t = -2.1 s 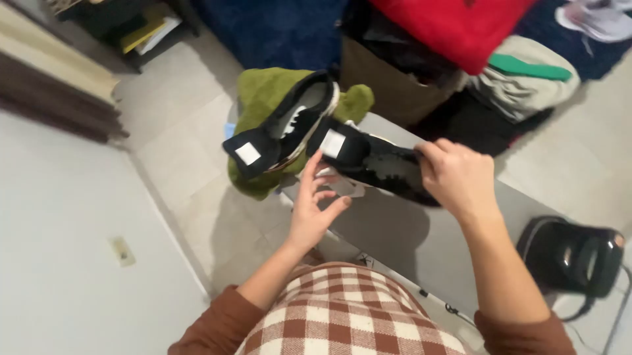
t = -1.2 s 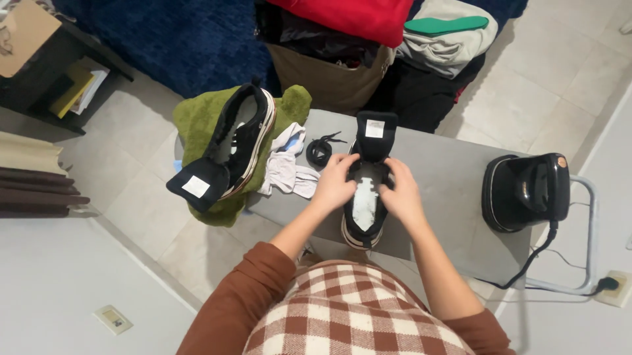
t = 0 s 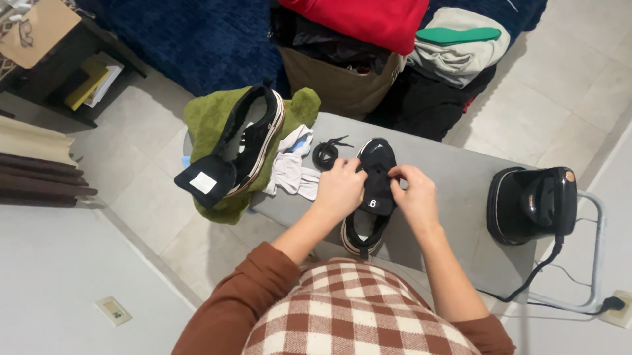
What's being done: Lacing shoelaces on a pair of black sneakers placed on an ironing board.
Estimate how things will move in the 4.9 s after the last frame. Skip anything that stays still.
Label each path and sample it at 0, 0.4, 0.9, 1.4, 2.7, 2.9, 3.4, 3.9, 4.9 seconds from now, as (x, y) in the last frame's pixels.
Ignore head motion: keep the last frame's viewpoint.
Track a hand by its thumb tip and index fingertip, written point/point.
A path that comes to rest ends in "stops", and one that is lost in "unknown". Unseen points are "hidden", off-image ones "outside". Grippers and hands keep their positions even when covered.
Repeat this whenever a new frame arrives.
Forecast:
black shoelace: (326, 155) (326, 155) (326, 155) (326, 152) (328, 167) (333, 167) (310, 134) (336, 169) (318, 143)
left hand: (358, 186)/(361, 180) (359, 198)/(358, 190) (366, 218)/(371, 207) (320, 171)/(326, 160) (311, 158)/(321, 158) (310, 163)/(319, 162) (206, 139)/(213, 122) (326, 178)/(330, 152) (293, 131)/(304, 136)
right hand: (394, 180)/(392, 173) (393, 174)/(396, 169) (396, 175)/(396, 171) (396, 164)/(398, 155) (338, 164)/(341, 147) (344, 164)/(343, 148) (394, 143)/(395, 127) (344, 175)/(340, 153) (337, 153)/(340, 146)

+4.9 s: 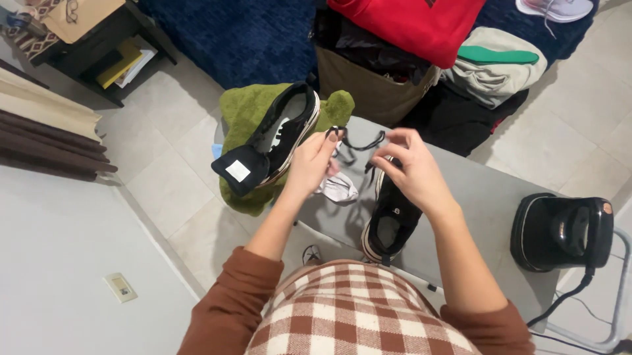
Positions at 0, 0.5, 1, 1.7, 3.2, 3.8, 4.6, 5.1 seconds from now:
black sneaker: (393, 214) (393, 214) (393, 214) (393, 214) (393, 214) (406, 206) stops
black shoelace: (359, 147) (357, 162) (470, 118) (428, 141) (472, 214) (501, 205) (494, 220) (495, 222)
left hand: (334, 133)/(342, 139) (363, 150)/(356, 119) (330, 100)/(332, 112) (373, 133)/(370, 136) (451, 174)/(445, 177) (419, 180)/(415, 176) (415, 175)/(411, 173) (413, 177)/(415, 173)
right hand: (377, 159)/(381, 153) (379, 134)/(376, 138) outside (491, 156)/(475, 161) (457, 180)/(459, 171) (431, 180)/(432, 180) (429, 179)/(430, 179) (421, 181)/(425, 176)

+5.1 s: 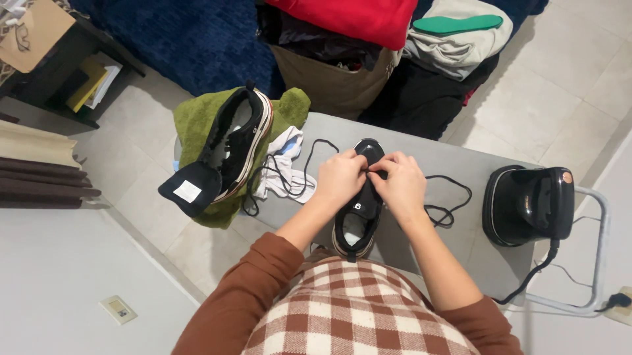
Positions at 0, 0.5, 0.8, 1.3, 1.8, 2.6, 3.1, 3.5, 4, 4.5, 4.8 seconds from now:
black shoelace: (441, 209) (441, 210) (437, 211) (435, 211) (437, 211) (437, 213) (332, 167) (282, 170) (370, 177) (400, 144) (405, 158)
left hand: (362, 172)/(363, 168) (348, 147)/(344, 144) (351, 156)/(346, 151) (353, 176)/(345, 172) (349, 175)/(344, 171) (350, 175)/(346, 170) (269, 131)/(274, 134) (88, 126)/(94, 130) (316, 158)/(317, 155) (352, 132)/(361, 129) (336, 153)/(335, 126)
right hand: (370, 174)/(373, 169) (369, 176)/(371, 161) (362, 160)/(361, 151) (359, 166)/(359, 159) (358, 171)/(360, 167) (355, 172)/(355, 166) (366, 183)/(370, 160) (371, 188)/(371, 160) (391, 183)/(396, 166) (447, 163)/(440, 154) (445, 168)/(438, 157)

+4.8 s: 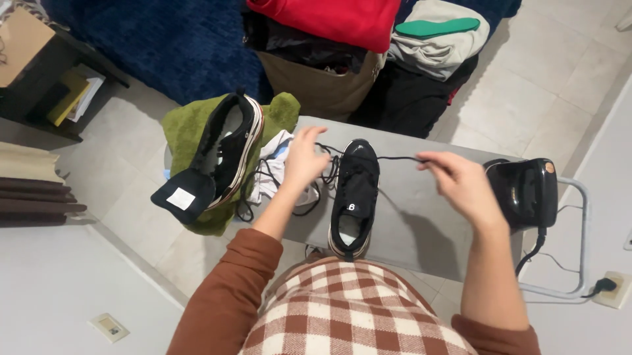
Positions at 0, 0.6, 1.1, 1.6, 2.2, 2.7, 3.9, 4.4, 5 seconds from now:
black shoelace: (393, 158) (364, 150) (306, 169) (306, 173) (306, 174) (306, 173) (417, 192) (375, 181) (394, 191)
left hand: (325, 156)/(324, 129) (337, 140)/(336, 137) (359, 178)/(356, 174) (366, 180)/(360, 177) (365, 179)/(362, 174) (365, 181)/(367, 176) (336, 165)/(337, 158) (356, 179)/(361, 171) (348, 169)/(342, 164)
right hand: (432, 165)/(425, 155) (389, 162)/(386, 155) (375, 161)/(374, 152) (371, 166)/(375, 151) (369, 168)/(373, 152) (374, 170)/(373, 153) (584, 185)/(590, 171) (374, 182)/(381, 178) (416, 198)/(417, 199)

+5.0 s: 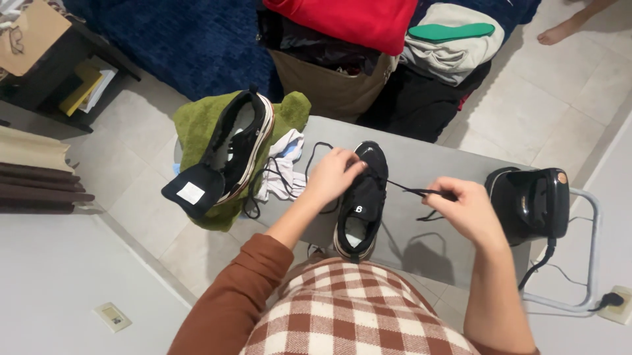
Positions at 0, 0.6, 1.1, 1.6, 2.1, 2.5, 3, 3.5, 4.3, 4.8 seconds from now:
black sneaker: (361, 201) (326, 61) stops
black shoelace: (407, 189) (401, 217) (400, 220) (401, 210) (389, 160) (382, 155) (370, 124) (369, 128) (374, 131) (317, 100)
left hand: (361, 166)/(355, 161) (336, 172)/(330, 171) (339, 177)/(335, 176) (329, 179)/(335, 171) (309, 204)/(311, 201) (320, 216)/(333, 202) (333, 211)/(339, 205) (356, 225)/(354, 208) (331, 220)/(331, 207) (237, 43)/(229, 49)
right hand: (429, 198)/(429, 198) (434, 177)/(427, 175) (426, 182)/(422, 178) (438, 189)/(432, 183) (446, 205)/(444, 198) (421, 209)/(421, 201) (393, 212)/(393, 204) (380, 223)/(382, 216) (384, 226)/(390, 217) (575, 89)/(569, 79)

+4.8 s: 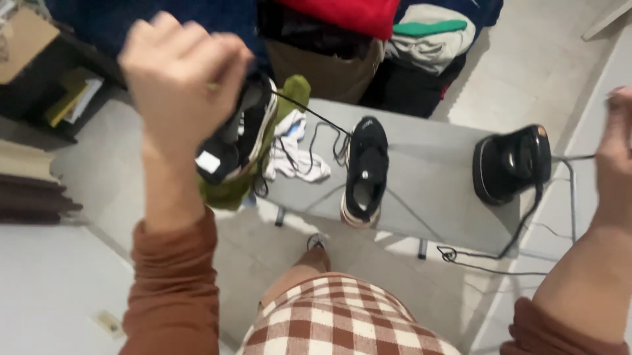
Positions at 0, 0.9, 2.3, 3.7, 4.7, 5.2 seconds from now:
black sneaker: (365, 171) (365, 171) (366, 201) stops
black shoelace: (331, 124) (395, 188) (370, 181) (347, 185) (388, 169) (391, 174)
left hand: (251, 67)/(242, 74) (355, 179)/(353, 178) (361, 183)/(361, 179) (327, 192)/(316, 198) (379, 174)/(384, 173) (388, 187)/(385, 181)
right hand: (603, 129)/(597, 119) (399, 188)/(400, 186) (372, 180)/(372, 174) (419, 165)/(413, 169) (395, 173)/(395, 164) (398, 173)/(397, 157)

